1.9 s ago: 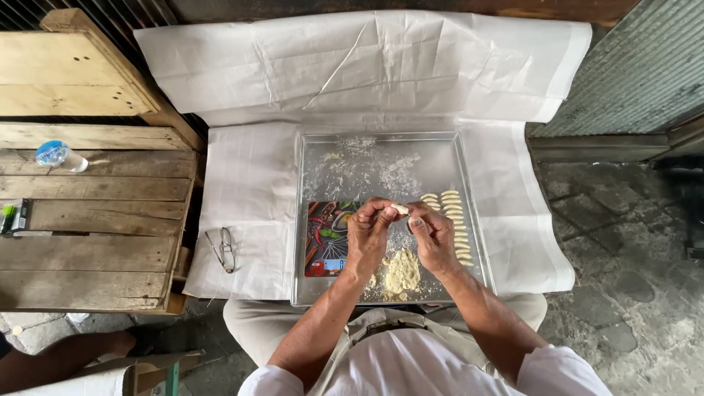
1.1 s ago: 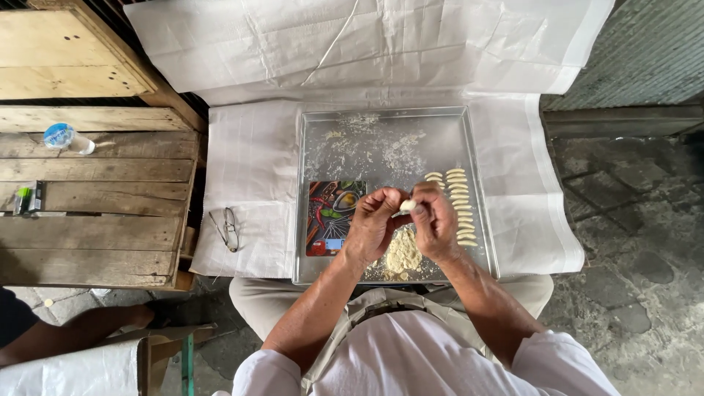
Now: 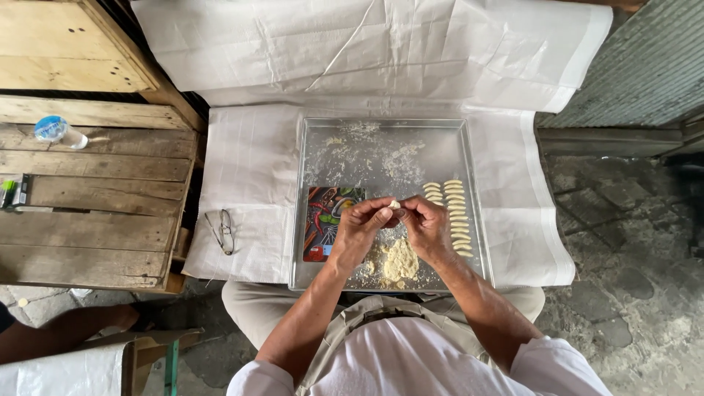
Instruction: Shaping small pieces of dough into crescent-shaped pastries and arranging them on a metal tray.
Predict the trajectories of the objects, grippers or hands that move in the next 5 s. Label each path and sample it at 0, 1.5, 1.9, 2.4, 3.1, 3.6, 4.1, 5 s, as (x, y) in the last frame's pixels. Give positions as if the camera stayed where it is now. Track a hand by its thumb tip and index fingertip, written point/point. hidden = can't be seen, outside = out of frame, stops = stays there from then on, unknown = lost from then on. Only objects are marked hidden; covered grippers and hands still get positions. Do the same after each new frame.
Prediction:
small piece of pale dough: (395, 205) (398, 214) (391, 217) (386, 217) (388, 207) (394, 210) (386, 206) (383, 233)
left hand: (392, 209)/(396, 200) (406, 220)/(403, 210) (391, 222)/(395, 210) (384, 216)/(385, 226) (383, 208)/(385, 203) (398, 217)/(396, 204) (383, 208)/(385, 204) (380, 233)/(384, 231)
right hand: (400, 207)/(398, 211) (402, 214)/(395, 220) (395, 215)/(394, 228) (392, 220)/(386, 210) (400, 211)/(390, 212) (396, 209)/(395, 203) (387, 208)/(384, 203) (385, 236)/(381, 226)

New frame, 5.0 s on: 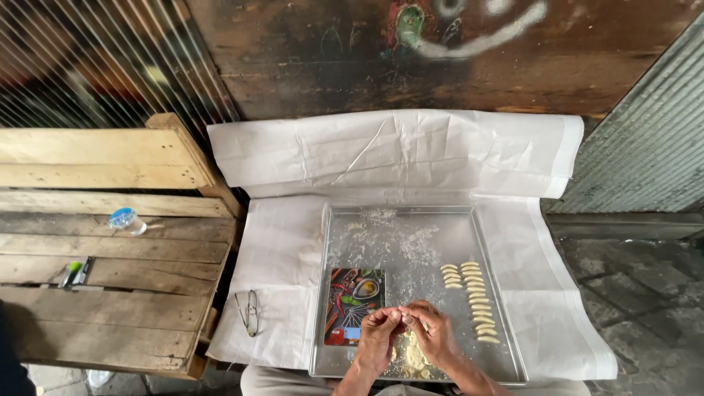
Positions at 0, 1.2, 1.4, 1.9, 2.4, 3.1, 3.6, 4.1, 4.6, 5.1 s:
small piece of pale dough: (403, 315) (406, 319) (399, 311) (400, 311) (401, 311) (400, 321) (393, 318) (407, 326) (404, 330) (402, 321)
left hand: (400, 314)/(403, 312) (406, 320)/(408, 308) (399, 315)/(397, 303) (398, 324)/(401, 309) (403, 310)/(405, 310) (400, 318)/(389, 322) (397, 312)/(403, 321) (400, 315)/(413, 325) (399, 320)/(399, 335) (398, 317)/(404, 322)
right hand: (405, 318)/(400, 308) (403, 313)/(403, 326) (395, 307)/(388, 317) (397, 318)/(393, 319) (401, 312)/(400, 319) (400, 315)/(405, 325) (397, 321)/(396, 310) (404, 321)/(406, 321) (399, 334)/(402, 326) (403, 328)/(397, 318)

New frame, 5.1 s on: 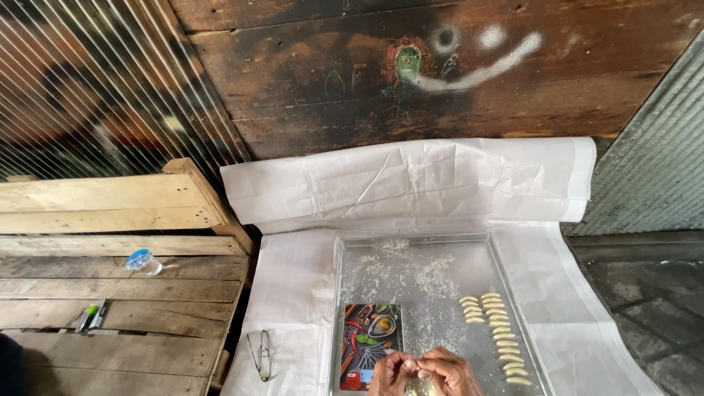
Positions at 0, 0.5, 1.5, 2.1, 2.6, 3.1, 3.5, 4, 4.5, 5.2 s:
small piece of pale dough: (418, 364) (427, 354) (432, 358) (427, 358) (422, 344) (419, 357) (427, 357) (420, 365) (437, 367) (419, 357)
left hand: (414, 359)/(421, 365) (427, 349)/(439, 360) (426, 351)/(428, 356) (421, 354)/(427, 366) (421, 339)/(434, 345) (413, 352)/(415, 363) (419, 349)/(430, 356) (421, 365)/(423, 371) (425, 357)/(431, 358) (423, 354)/(436, 365)
right hand: (419, 372)/(412, 360) (432, 353)/(430, 349) (432, 359)/(429, 358) (424, 363)/(418, 344) (429, 353)/(422, 339) (421, 361)/(414, 351) (428, 350)/(432, 358) (416, 371)/(419, 358) (423, 364)/(437, 367) (426, 359)/(420, 346)

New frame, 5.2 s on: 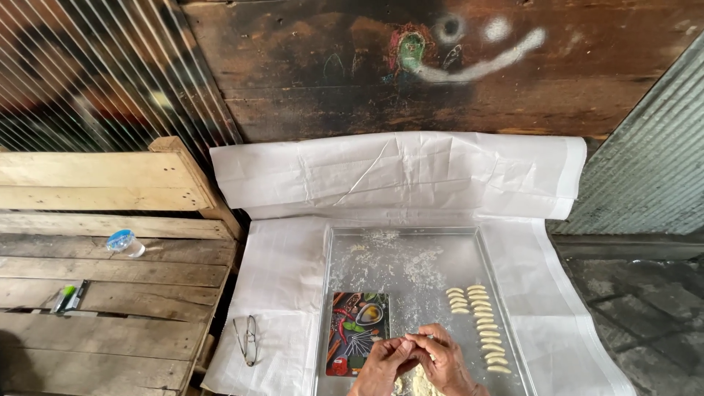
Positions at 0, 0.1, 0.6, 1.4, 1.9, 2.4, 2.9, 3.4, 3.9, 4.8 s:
small piece of pale dough: (408, 343) (408, 341) (406, 338) (410, 306) (415, 319) (413, 318) (410, 334) (414, 336) (412, 340) (411, 342)
left hand: (413, 340)/(425, 351) (412, 339)/(422, 346) (399, 331)/(404, 335) (410, 309)/(412, 309) (413, 318)/(416, 313) (411, 322)/(412, 314) (408, 335)/(410, 330) (413, 337)/(413, 333) (409, 344)/(411, 336) (407, 342)/(409, 335)
right hand: (415, 345)/(409, 332) (419, 341)/(410, 330) (409, 348)/(407, 332) (421, 313)/(418, 307) (418, 314)/(416, 312) (418, 321)/(416, 315) (408, 332)/(407, 328) (417, 333)/(417, 334) (418, 340)/(415, 341) (411, 342)/(409, 344)

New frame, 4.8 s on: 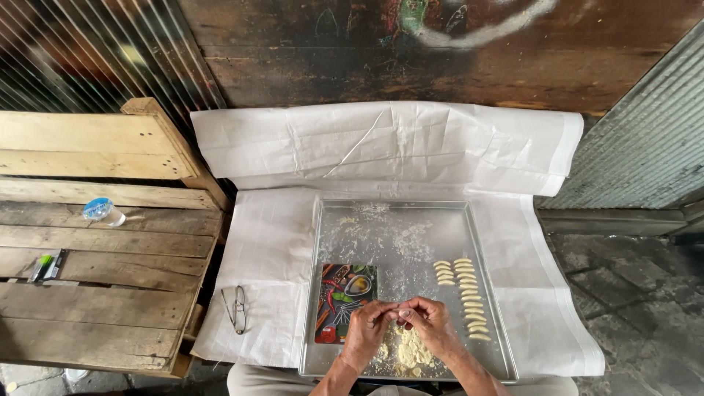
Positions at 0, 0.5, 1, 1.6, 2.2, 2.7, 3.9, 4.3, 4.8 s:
small piece of pale dough: (400, 312) (403, 314) (402, 307) (407, 309) (405, 311) (407, 309) (416, 275) stops
left hand: (397, 313)/(399, 306) (400, 317)/(404, 313) (397, 310)/(402, 306) (410, 312)/(413, 308) (404, 314)/(403, 302) (404, 311)/(406, 307) (410, 280)/(412, 275) (415, 276)/(420, 268) (415, 279)/(417, 272)
right hand: (400, 312)/(398, 314) (404, 314)/(402, 314) (406, 307)/(401, 308) (409, 312)/(404, 314) (406, 309)/(400, 307) (409, 311)/(406, 307) (418, 278)/(415, 270) (419, 277)/(420, 266) (424, 281)/(425, 268)

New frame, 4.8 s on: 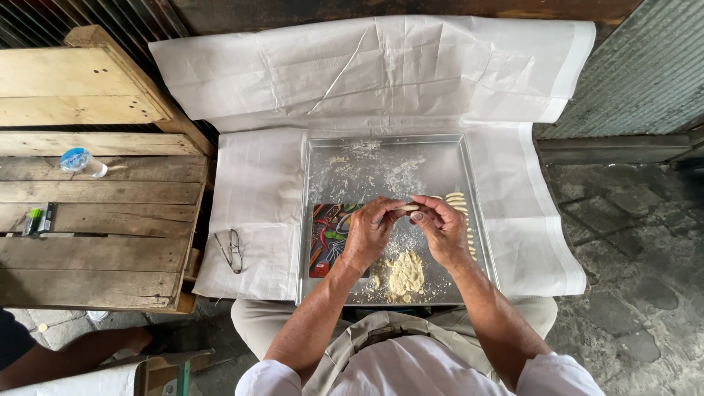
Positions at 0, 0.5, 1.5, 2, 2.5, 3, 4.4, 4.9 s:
small piece of pale dough: (409, 207) (410, 214) (393, 221) (386, 220) (380, 219) (401, 228) (438, 219) (438, 220)
left hand: (403, 210)/(405, 203) (408, 215)/(410, 209) (390, 223)/(392, 210) (378, 215)/(398, 190) (337, 200)/(375, 174) (382, 210)/(402, 205) (355, 259)/(359, 254) (354, 260)/(358, 256)
right hand: (413, 212)/(413, 199) (414, 214)/(412, 211) (411, 214)/(406, 215) (405, 179)/(405, 150) (429, 170)/(408, 141) (415, 229)/(408, 226) (445, 225)/(447, 219) (449, 224)/(448, 222)

